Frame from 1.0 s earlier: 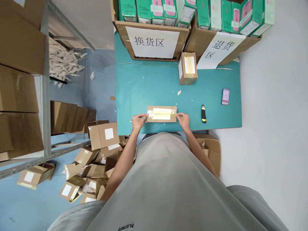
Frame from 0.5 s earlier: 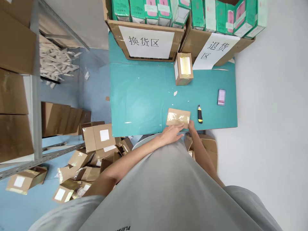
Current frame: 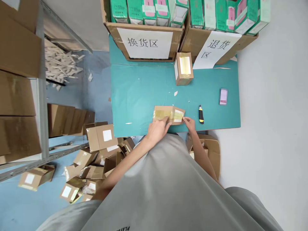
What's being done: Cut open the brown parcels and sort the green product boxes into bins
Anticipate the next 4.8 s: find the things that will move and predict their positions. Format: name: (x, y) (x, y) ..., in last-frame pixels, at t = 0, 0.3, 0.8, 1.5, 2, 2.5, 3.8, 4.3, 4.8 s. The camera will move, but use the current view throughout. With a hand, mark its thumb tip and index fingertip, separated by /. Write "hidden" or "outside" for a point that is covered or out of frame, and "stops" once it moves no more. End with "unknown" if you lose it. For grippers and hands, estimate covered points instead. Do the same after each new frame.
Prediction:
long brown taped parcel: (168, 116) (158, 117) (143, 120) (151, 117) (162, 109) (161, 116) stops
short brown taped parcel: (184, 69) (184, 69) (184, 69) (184, 69) (184, 69) (184, 69) (183, 68) (182, 72) (177, 62)
left hand: (169, 123)/(168, 119) (145, 118)/(145, 122) unknown
right hand: (182, 116)/(182, 118) (170, 115)/(172, 116) (134, 123)/(133, 124) (161, 114)/(164, 116) (174, 116)/(176, 117) (174, 125)/(174, 127) (185, 78)/(187, 76) (181, 83)/(181, 86) unknown

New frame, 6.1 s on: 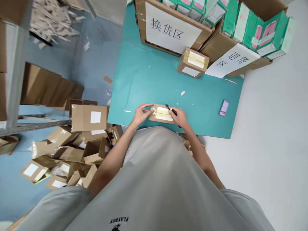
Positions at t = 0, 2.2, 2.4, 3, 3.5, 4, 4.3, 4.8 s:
long brown taped parcel: (163, 114) (174, 116) (175, 117) (170, 117) (165, 116) (171, 113) stops
black and yellow utility knife: (173, 111) hidden (202, 122) (200, 123) (187, 126) (188, 119) (186, 118) (171, 120)
left hand: (152, 110)/(152, 105) (162, 116)/(163, 111) (163, 117)/(163, 111) (158, 114)/(157, 109) (150, 110)/(151, 106) (160, 111)/(160, 108) (164, 104)/(164, 101) (168, 108)/(165, 104)

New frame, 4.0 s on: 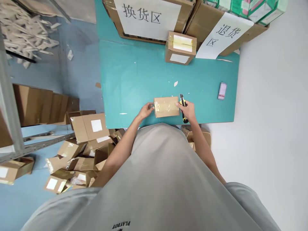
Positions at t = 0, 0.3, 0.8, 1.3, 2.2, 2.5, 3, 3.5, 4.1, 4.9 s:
black and yellow utility knife: (184, 109) (182, 109) (168, 114) (160, 113) (159, 116) (158, 116) (167, 123) (181, 115) stops
left hand: (156, 107)/(155, 104) (157, 98)/(156, 96) (161, 102)/(158, 98) (161, 102)/(158, 99) (160, 103)/(157, 100) (159, 102)/(157, 99) (157, 99)/(155, 98) (175, 109)/(178, 108) stops
right hand: (176, 101)/(179, 105) (176, 100)/(179, 106) (165, 113)/(166, 111) (157, 113)/(157, 113) (157, 116)/(158, 115) (157, 115)/(157, 114) (165, 122)/(164, 117) (180, 113)/(179, 108) stops

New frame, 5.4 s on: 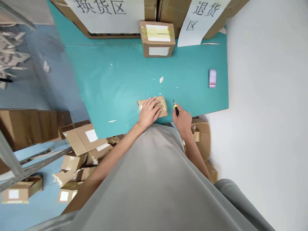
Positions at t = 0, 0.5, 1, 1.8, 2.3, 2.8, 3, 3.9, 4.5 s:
black and yellow utility knife: (177, 110) (180, 103) (179, 102) (179, 102) (178, 99) (153, 110) (154, 108) (182, 104) (177, 109)
left hand: (162, 109)/(164, 107) (143, 113)/(135, 103) (148, 112)/(142, 104) (138, 114)/(138, 109) (143, 114)/(139, 106) (143, 116)/(141, 107) (144, 116)/(141, 107) (143, 115)/(143, 107) (138, 116)/(135, 108)
right hand: (174, 109)/(175, 104) (180, 104)/(183, 98) (168, 103)/(168, 101) (171, 103)/(169, 102) (178, 101)/(180, 97) (148, 111)/(148, 108) (146, 112)/(146, 108) (174, 106)/(172, 106) (173, 107)/(173, 107)

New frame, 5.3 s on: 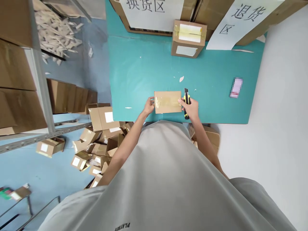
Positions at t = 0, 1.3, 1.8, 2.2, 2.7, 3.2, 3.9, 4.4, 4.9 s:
black and yellow utility knife: (186, 104) (153, 111) (152, 113) (159, 118) (195, 110) (197, 106) (202, 114) (200, 112) (210, 109)
left hand: (158, 104)/(157, 98) (164, 97)/(164, 95) (162, 95)/(162, 94) (162, 95)/(160, 95) (168, 97)/(166, 92) (182, 104)/(182, 100) (184, 106)/(183, 103) (183, 106)/(183, 103) (180, 104)/(179, 99)
right hand: (177, 98)/(180, 101) (163, 110)/(165, 107) (160, 111)/(162, 109) (163, 119)/(162, 116) (187, 109)/(184, 106) (187, 107)/(186, 103) (189, 113)/(189, 108) (189, 111)/(188, 107) (200, 107)/(202, 102)

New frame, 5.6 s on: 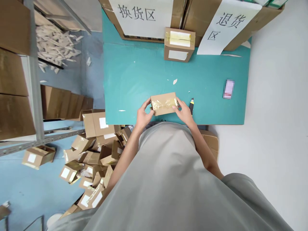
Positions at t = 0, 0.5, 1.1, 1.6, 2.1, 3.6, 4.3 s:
long brown taped parcel: (164, 104) (164, 103) (151, 103) (164, 104) (164, 102) (165, 108) (164, 107)
left hand: (154, 109)/(152, 98) (158, 106)/(151, 96) (135, 105)/(131, 98) (150, 106)/(150, 102) (156, 111)/(153, 111) (158, 110)/(159, 99) (156, 101)/(159, 101)
right hand: (174, 106)/(176, 98) (172, 107)/(176, 100) (172, 105)/(169, 104) (177, 105)/(178, 102) (178, 101)/(175, 94) (185, 109)/(179, 106) (166, 106)/(163, 105)

